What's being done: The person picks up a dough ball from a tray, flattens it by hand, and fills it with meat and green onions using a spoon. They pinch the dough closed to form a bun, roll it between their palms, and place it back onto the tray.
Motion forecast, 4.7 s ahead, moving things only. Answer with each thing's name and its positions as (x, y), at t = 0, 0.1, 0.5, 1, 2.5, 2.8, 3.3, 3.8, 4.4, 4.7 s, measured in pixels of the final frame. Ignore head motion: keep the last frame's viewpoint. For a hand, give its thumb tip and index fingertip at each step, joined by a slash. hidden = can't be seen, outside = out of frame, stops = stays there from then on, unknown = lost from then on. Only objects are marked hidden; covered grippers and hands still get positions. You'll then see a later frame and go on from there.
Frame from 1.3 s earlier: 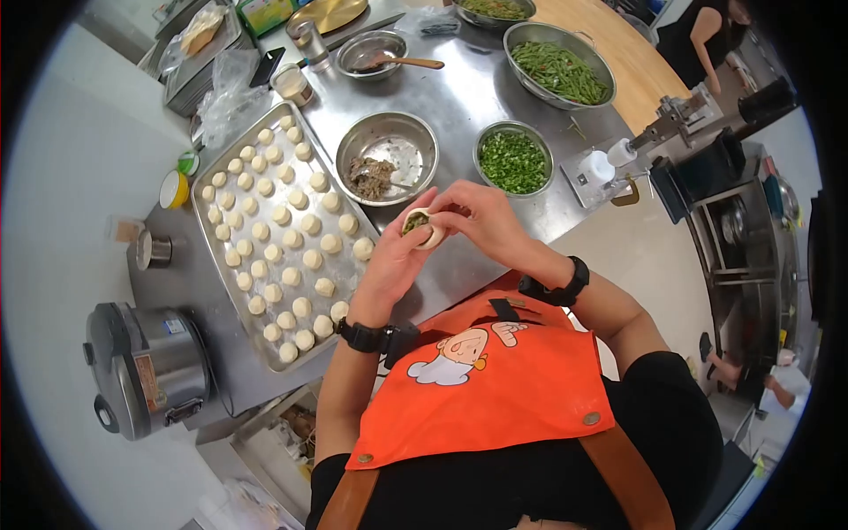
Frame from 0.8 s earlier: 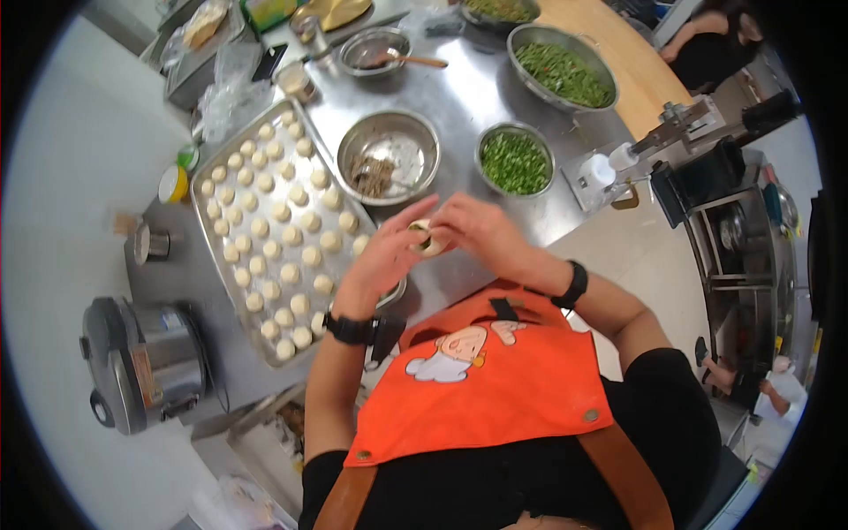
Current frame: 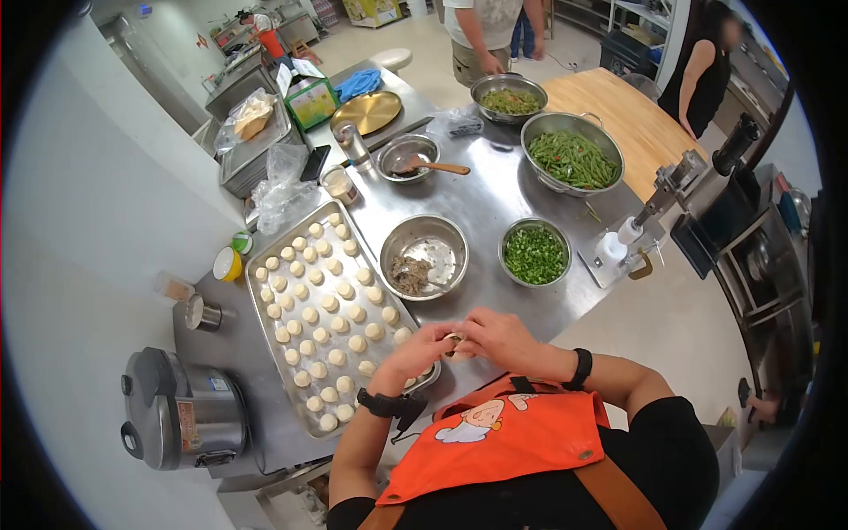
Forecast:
filled dough bun: (453, 343) (452, 335) (459, 338) (452, 329) (457, 333) (453, 338) (455, 329) (456, 329) (468, 338) (470, 338)
left hand: (458, 336)/(469, 318) (456, 328)/(468, 311) (456, 332)/(470, 323) (457, 319)/(468, 315) (456, 334)/(467, 316) (450, 332)/(457, 324) (445, 336)/(446, 320) (446, 311)/(465, 305) (455, 306)/(486, 323) (461, 311)/(483, 321)
right hand: (465, 344)/(465, 335) (465, 340)/(465, 331) (469, 341)/(468, 330) (465, 327)/(466, 319) (464, 340)/(462, 330) (459, 346)/(458, 335) (462, 331)/(464, 321) (466, 329)/(466, 321) (484, 339)/(480, 328) (488, 337)/(487, 330)

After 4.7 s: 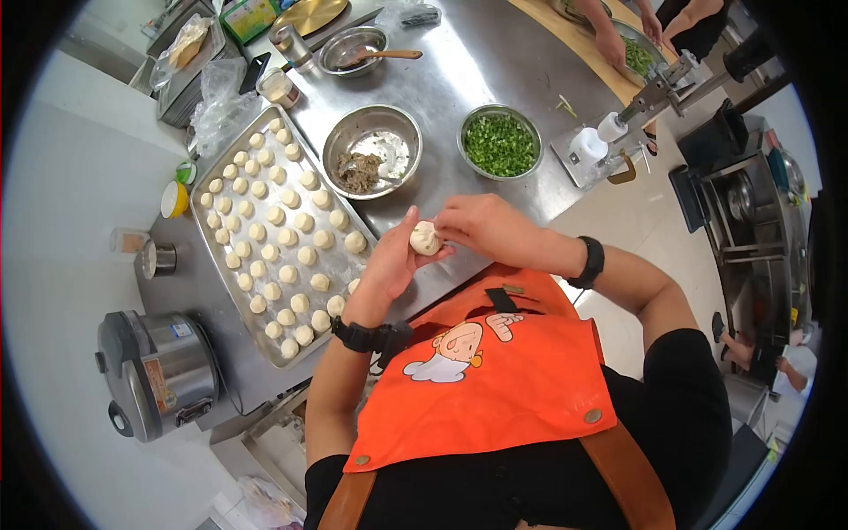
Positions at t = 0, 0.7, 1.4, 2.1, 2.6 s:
filled dough bun: (425, 238) (420, 253) (428, 238) (372, 268) (370, 278)
left hand: (411, 206)/(440, 217) (403, 210)/(440, 221) (400, 209)/(443, 213) (354, 306)/(377, 297) (308, 338)/(315, 328)
right hand: (445, 237)/(443, 227) (442, 248)/(434, 238) (440, 220)/(435, 222) (373, 268)/(358, 253) (331, 269)/(322, 267)

